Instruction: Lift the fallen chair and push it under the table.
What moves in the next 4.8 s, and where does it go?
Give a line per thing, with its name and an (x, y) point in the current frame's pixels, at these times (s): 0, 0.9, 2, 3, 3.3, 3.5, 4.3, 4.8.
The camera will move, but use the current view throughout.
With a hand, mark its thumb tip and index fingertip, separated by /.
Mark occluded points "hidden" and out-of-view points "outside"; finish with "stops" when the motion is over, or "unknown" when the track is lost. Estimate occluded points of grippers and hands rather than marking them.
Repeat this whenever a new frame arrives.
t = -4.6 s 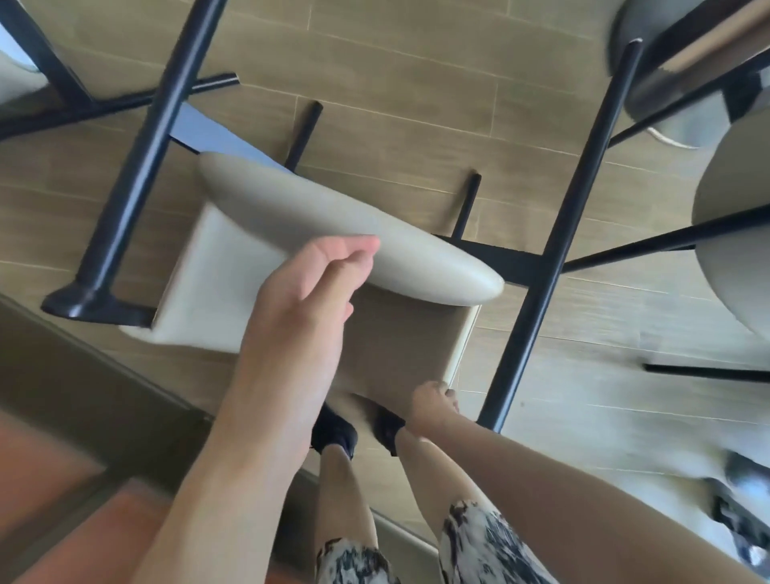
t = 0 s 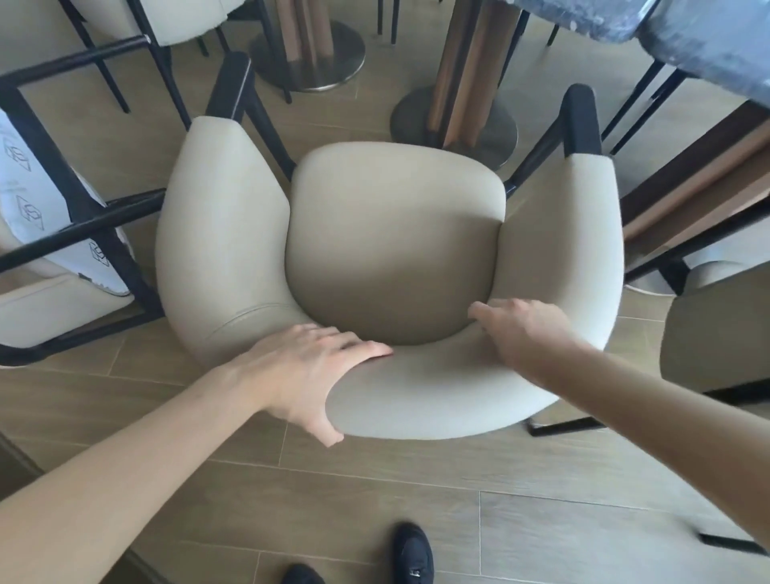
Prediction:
cream armchair with black frame: (391, 283) (387, 231) (475, 219) (485, 186) (498, 181) (516, 171) (511, 180) (510, 184)
left hand: (346, 440)/(393, 346) (357, 352)/(371, 275) (407, 299)/(441, 241) (423, 258)/(459, 214) (432, 235)/(466, 197) (448, 232)/(488, 197) (442, 226)/(489, 195) (506, 276)/(534, 226)
right hand: (487, 335)/(477, 330) (429, 354)/(459, 292) (475, 326)/(518, 286) (484, 288)/(536, 252) (484, 272)/(538, 239) (502, 268)/(556, 231) (487, 267)/(540, 233) (525, 292)/(557, 228)

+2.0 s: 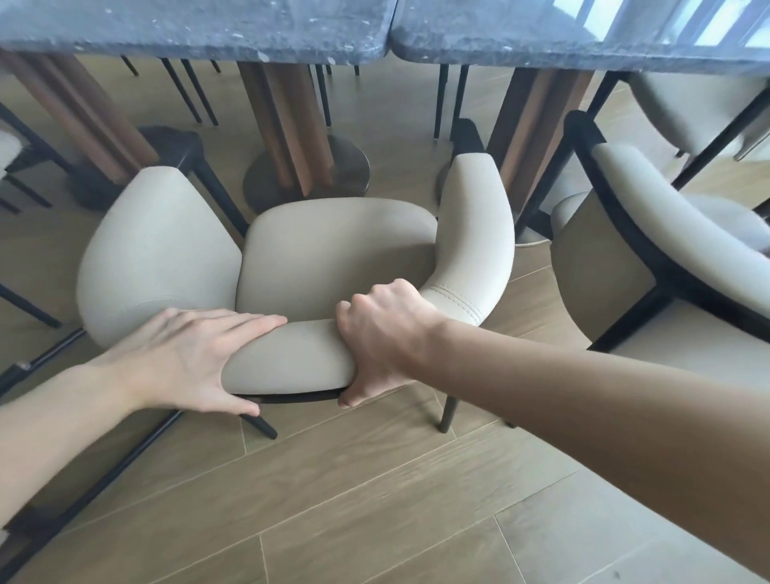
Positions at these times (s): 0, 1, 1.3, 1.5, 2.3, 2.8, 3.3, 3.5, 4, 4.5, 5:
cream armchair with black frame: (319, 277) (312, 241) (322, 230) (334, 214) (334, 225) (335, 228) (362, 233) (371, 232) (369, 229) (364, 234) (355, 233)
cream armchair with black frame: (668, 259) (668, 259) (668, 259) (668, 259) (668, 259) (668, 259) outside outside outside outside outside
left hand: (256, 419)/(280, 326) (259, 360)/(287, 287) (257, 330)/(289, 266) (274, 318)/(311, 255) (262, 316)/(309, 254) (353, 337)/(367, 264) (494, 306)/(462, 250) (496, 300)/(479, 220) (494, 296)/(486, 213) (493, 299)/(488, 213) (492, 221)/(485, 183)
right hand: (341, 411)/(367, 343) (334, 362)/(369, 297) (330, 343)/(368, 281) (347, 328)/(381, 265) (332, 334)/(369, 273) (385, 338)/(387, 258) outside outside outside outside (601, 236)/(617, 180)

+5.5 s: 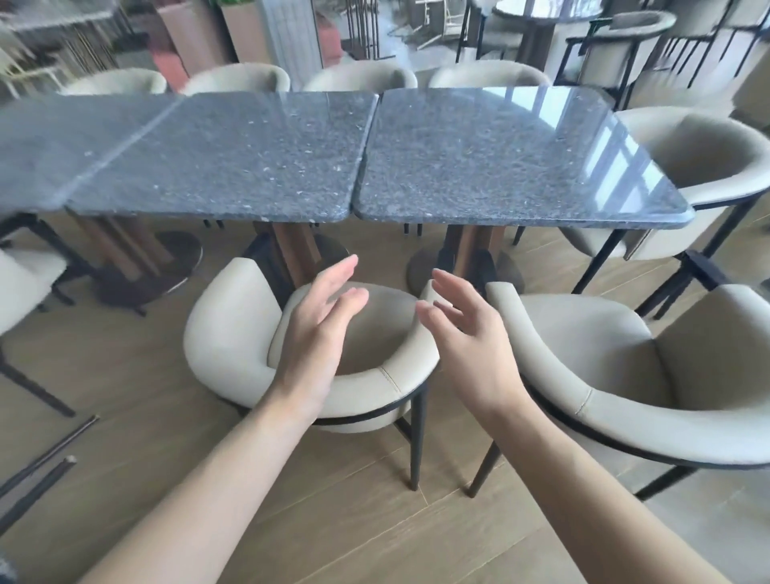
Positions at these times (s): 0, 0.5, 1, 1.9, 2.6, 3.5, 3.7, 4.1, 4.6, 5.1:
left hand: (356, 294)/(359, 254) (9, 344)/(44, 278) outside unknown
right hand: (417, 302)/(426, 265) (157, 339)/(185, 290) outside outside unknown

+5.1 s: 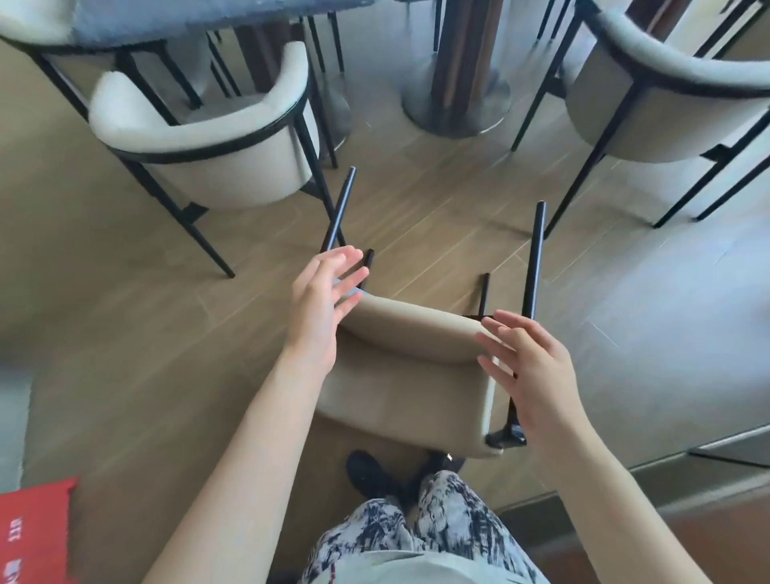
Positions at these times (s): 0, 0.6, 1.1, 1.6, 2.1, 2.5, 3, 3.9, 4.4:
cream armchair with black frame: (409, 367) (409, 367) (409, 367) (409, 367) (409, 367) (398, 375) (399, 376) (394, 330) (399, 273)
left hand: (342, 259)/(357, 252) (361, 276)/(372, 274) (353, 345)/(375, 361) (349, 398)/(367, 416) (369, 426)/(365, 435) (368, 415)/(366, 425) (369, 411)/(371, 418) (365, 385)/(363, 400) (364, 340)/(361, 361)
right hand: (502, 331)/(491, 313) (452, 327)/(446, 316) (415, 398)/(412, 396) (391, 430)/(391, 433) (398, 429)/(397, 439) (407, 428)/(403, 433) (411, 425)/(410, 437) (413, 401)/(412, 414) (417, 358)/(417, 379)

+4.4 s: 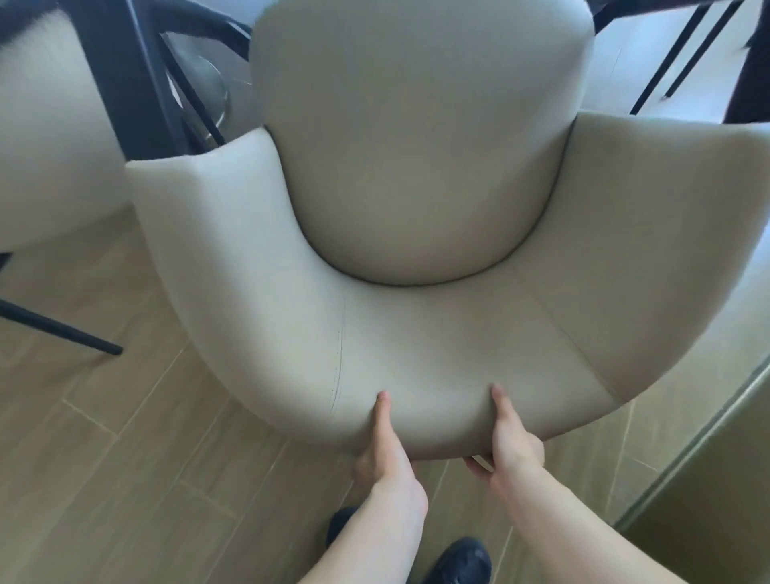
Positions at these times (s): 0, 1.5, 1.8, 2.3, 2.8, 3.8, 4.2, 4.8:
cream armchair with black frame: (421, 241) outside outside outside outside outside outside outside
left hand: (387, 391)/(389, 429) (436, 74)/(398, 19) outside outside outside outside outside outside
right hand: (492, 385)/(495, 419) (519, 86)/outside (519, 40)/outside outside outside outside outside outside

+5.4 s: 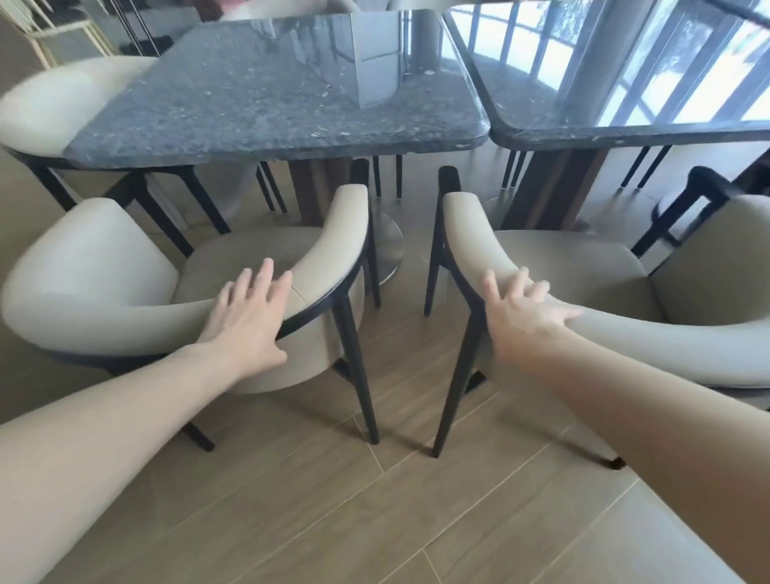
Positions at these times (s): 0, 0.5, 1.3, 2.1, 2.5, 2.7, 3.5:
cream armchair with black frame: (602, 301) (530, 295) (542, 300) (460, 287) stops
cream armchair with black frame: (217, 289) (214, 288) (223, 291) (234, 284) stops
left hand: (285, 351)/(285, 266) (243, 358)/(250, 290) (239, 373)/(260, 305) (183, 385)/(207, 301) (183, 378)/(210, 296) (184, 377)/(210, 297) (190, 379)/(212, 302)
right hand: (514, 329)/(497, 273) (528, 335)/(493, 265) (526, 333)/(495, 264) (263, 367)/(210, 290) (269, 364)/(240, 311) (268, 362)/(241, 311) (262, 365)/(231, 307)

